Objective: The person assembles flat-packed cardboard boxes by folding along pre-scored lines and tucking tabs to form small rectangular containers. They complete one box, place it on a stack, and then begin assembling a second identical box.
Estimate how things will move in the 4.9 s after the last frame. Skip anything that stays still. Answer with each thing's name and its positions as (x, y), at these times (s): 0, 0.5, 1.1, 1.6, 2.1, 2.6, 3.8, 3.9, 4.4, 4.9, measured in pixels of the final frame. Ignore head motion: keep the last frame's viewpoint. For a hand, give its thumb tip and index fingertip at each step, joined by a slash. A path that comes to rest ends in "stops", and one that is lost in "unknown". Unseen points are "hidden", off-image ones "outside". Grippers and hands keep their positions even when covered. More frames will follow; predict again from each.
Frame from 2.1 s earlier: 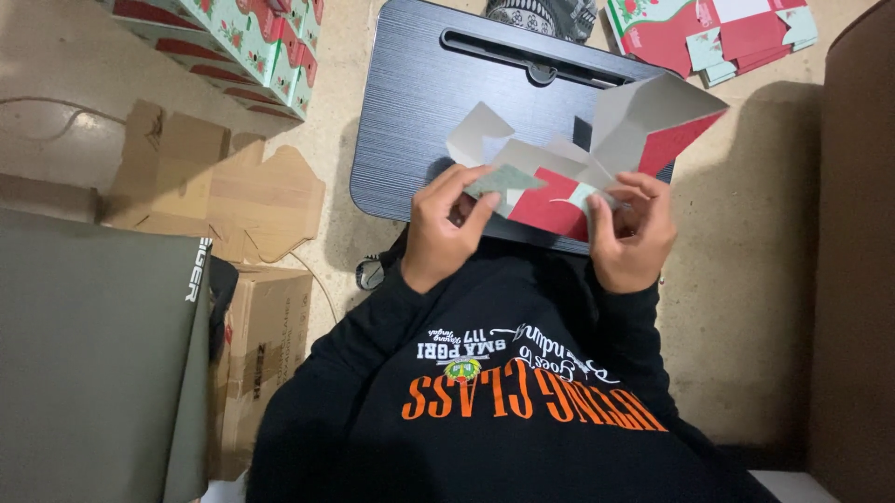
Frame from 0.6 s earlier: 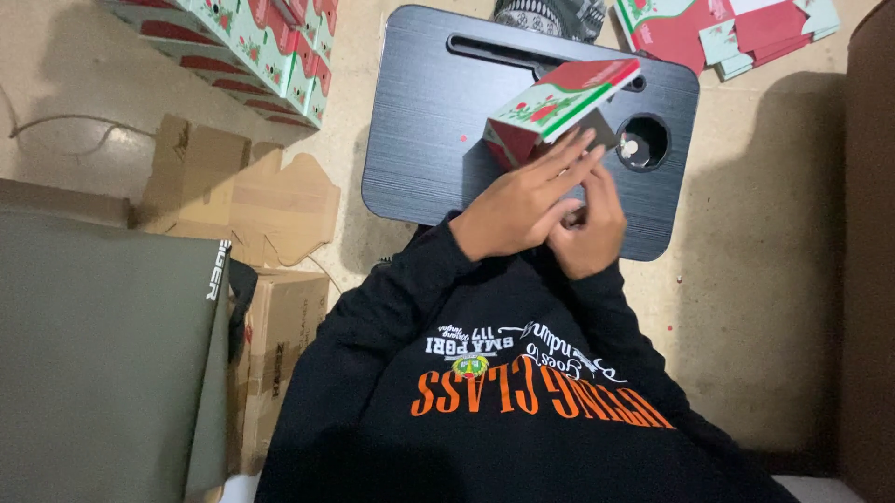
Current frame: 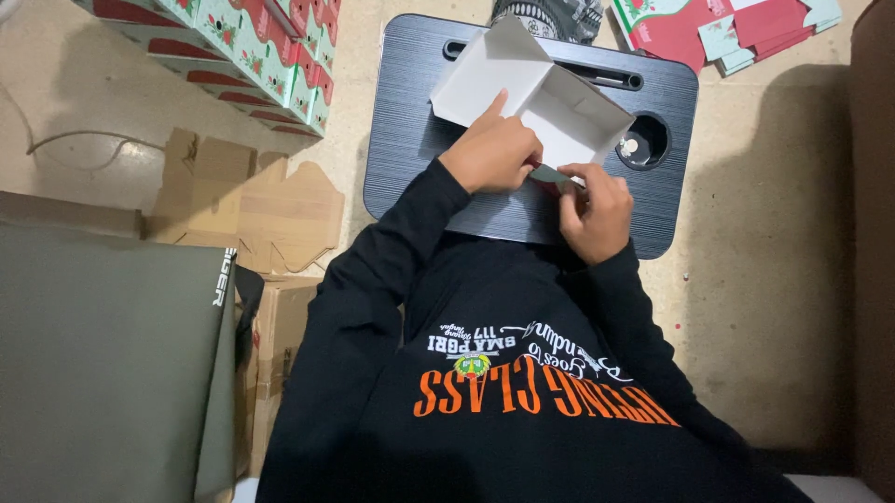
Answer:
red and mint floral cardboard box: (552, 119) (538, 155) (520, 174) (523, 193) (526, 211) (527, 209) (526, 118) (525, 120) (531, 140) (538, 145)
left hand: (527, 165)/(523, 173) (523, 189)/(530, 178) (514, 208)/(537, 175) (528, 223)/(540, 179) (530, 212)/(528, 170) (536, 222)/(542, 182) (517, 213)/(521, 167) (511, 211)/(515, 166) (474, 161)/(478, 157) (487, 62)/(488, 36)
right hand: (568, 186)/(562, 173) (567, 185)/(581, 183) (553, 204)/(547, 191) (570, 207)/(573, 188) (565, 220)/(566, 205) (564, 219)/(561, 208) (515, 204)/(514, 184) (514, 213)/(510, 191) (615, 115)/(640, 78) (612, 66)/(607, 33)

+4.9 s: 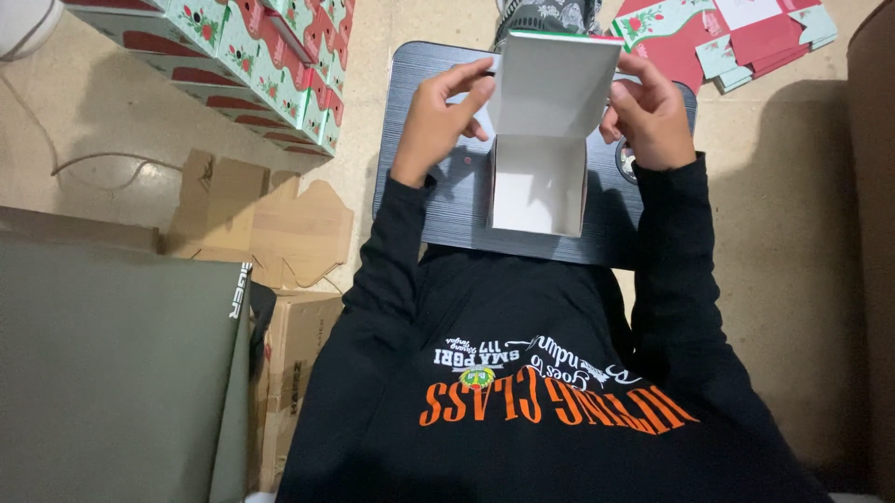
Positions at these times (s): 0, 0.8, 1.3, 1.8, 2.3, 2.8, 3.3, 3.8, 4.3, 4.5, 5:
red and mint floral cardboard box: (541, 161) (539, 124) (537, 123) (539, 124) (534, 129) (534, 131) (533, 139) (513, 131) (515, 132) (520, 132) (532, 76)
left hand: (491, 83)/(492, 59) (488, 123)/(505, 86) (483, 130)/(503, 87) (490, 130)/(513, 97) (485, 136)/(509, 104) (484, 147)/(506, 119) (506, 172)/(513, 160) (485, 175)/(482, 164) (483, 182)/(464, 129) (491, 187)/(478, 132) (495, 152)/(485, 97)
right hand: (612, 86)/(606, 54) (589, 117)/(588, 83) (590, 122)/(586, 86) (583, 131)/(586, 95) (575, 149)/(579, 112) (567, 161)/(572, 127) (549, 182)/(547, 157) (527, 193)/(531, 154) (536, 186)/(561, 135) (536, 188)/(544, 150) (571, 120)/(598, 68)

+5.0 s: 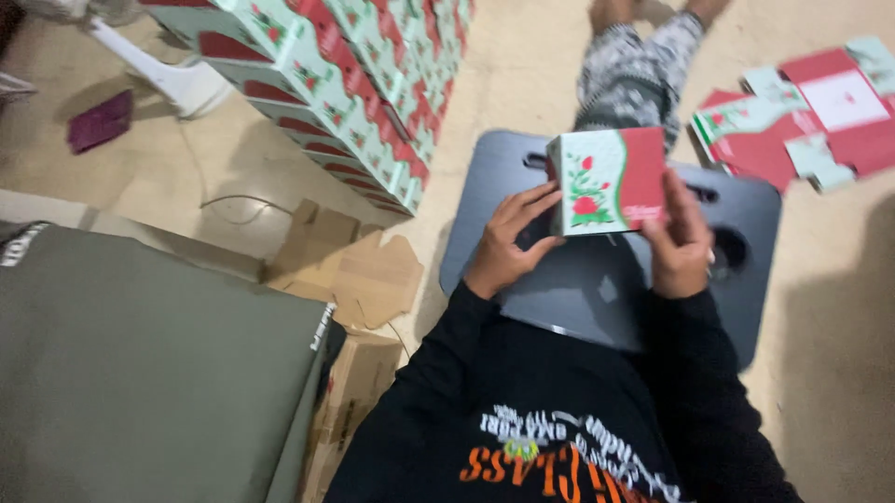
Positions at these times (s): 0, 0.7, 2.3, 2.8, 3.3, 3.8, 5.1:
red and mint floral cardboard box: (607, 180) (609, 39) hidden hidden hidden hidden hidden
red and mint floral cardboard box: (828, 108) (828, 108) (828, 108) (828, 108) (828, 108) (828, 108) (874, 50)
left hand: (565, 241)/(561, 194) (608, 107)/(606, 12) unknown
right hand: (645, 218)/(675, 175) (631, 55)/(646, 28) (556, 99)/(554, 94) (556, 94)/(555, 87) (552, 87)/(551, 79) (643, 85)/(641, 77) (762, 141)/(770, 144)

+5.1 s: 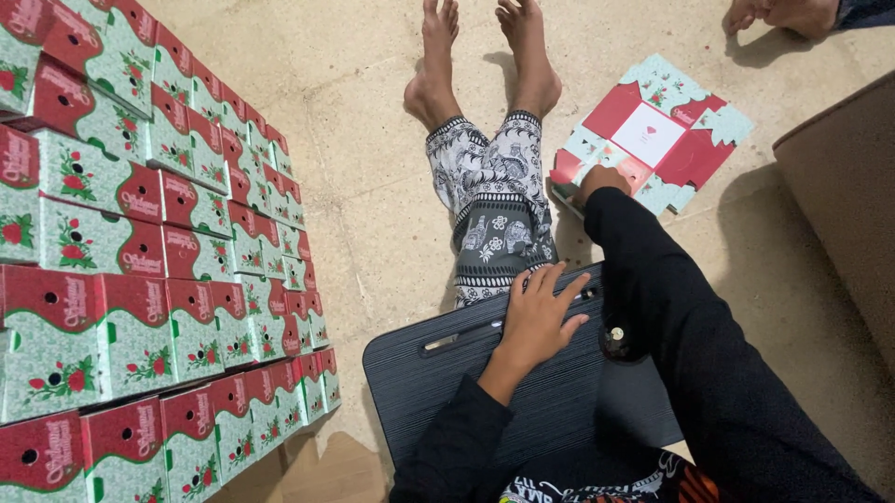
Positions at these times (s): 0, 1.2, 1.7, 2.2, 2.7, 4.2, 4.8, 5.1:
red and mint floral cardboard box: (646, 140) (632, 486) (565, 429) (588, 474) outside (542, 482) (543, 486) outside
left hand: (585, 317)/(588, 275) (628, 380)/(625, 351) outside/(665, 502) (603, 467)/(588, 408) (524, 473)/(506, 433) (597, 471)/(539, 423) (559, 452)/(515, 436) (544, 455)/(516, 453)
right hand: (587, 191)/(594, 188) (637, 351)/(610, 317) (667, 359)/(658, 343) (683, 377)/(658, 374) (594, 457)/(579, 438) (600, 455)/(600, 420) (595, 463)/(601, 419) (597, 468)/(600, 427)

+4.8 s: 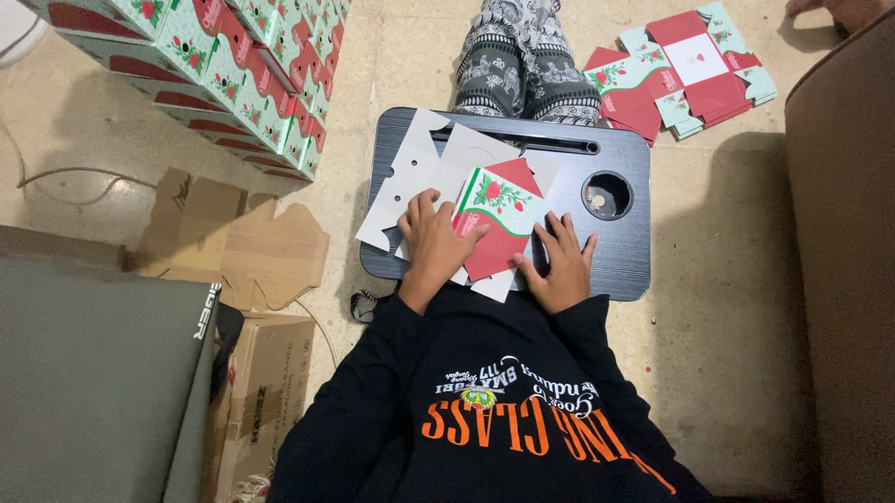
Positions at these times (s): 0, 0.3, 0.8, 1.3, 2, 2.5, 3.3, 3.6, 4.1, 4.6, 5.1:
red and mint floral cardboard box: (466, 205) (463, 207) (463, 212) (462, 210) (453, 207) (452, 211) (446, 207) (456, 216) (494, 235) (521, 217) (486, 212)
left hand: (487, 231)/(455, 213) (474, 222)/(450, 220) (429, 188)/(433, 204) (440, 179)/(453, 189) (491, 244)/(476, 192) (496, 263)/(480, 203) (448, 213)/(405, 162) (443, 216)/(411, 174) (450, 220)/(446, 220) (473, 203)/(474, 218) (362, 188)/(377, 201)
right hand: (513, 258)/(534, 227) (513, 259)/(530, 231) (512, 261)/(526, 228) (491, 278)/(512, 213) (486, 255)/(483, 223) (493, 229)/(493, 223) (498, 279)/(494, 275) (524, 256)/(516, 267) (557, 242)/(537, 242) (612, 244)/(559, 214) (568, 238)/(569, 210)

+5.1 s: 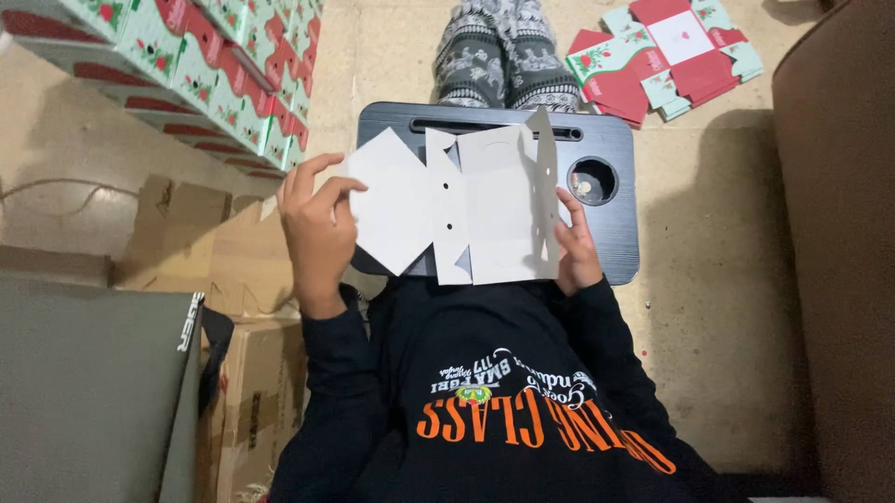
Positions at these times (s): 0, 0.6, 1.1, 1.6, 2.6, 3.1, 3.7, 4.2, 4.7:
red and mint floral cardboard box: (475, 203) (449, 205) (454, 207) (449, 209) (446, 204) (441, 203) (500, 151) (475, 166) (488, 177)
left hand: (346, 185)/(362, 197) (520, 254)/(524, 207) (524, 257)/(524, 212) (520, 255)/(515, 204) (513, 243)/(494, 190) (520, 234)/(495, 174) (506, 263)/(537, 191) (483, 248)/(516, 212) (493, 254)/(511, 216)
right hand: (560, 225)/(560, 197) (520, 241)/(541, 206) (532, 227)/(542, 226) (532, 186)/(540, 187) (521, 209)/(529, 213) (516, 255)/(518, 224) (538, 242)/(538, 206) (534, 243)/(527, 213) (537, 246)/(541, 216)

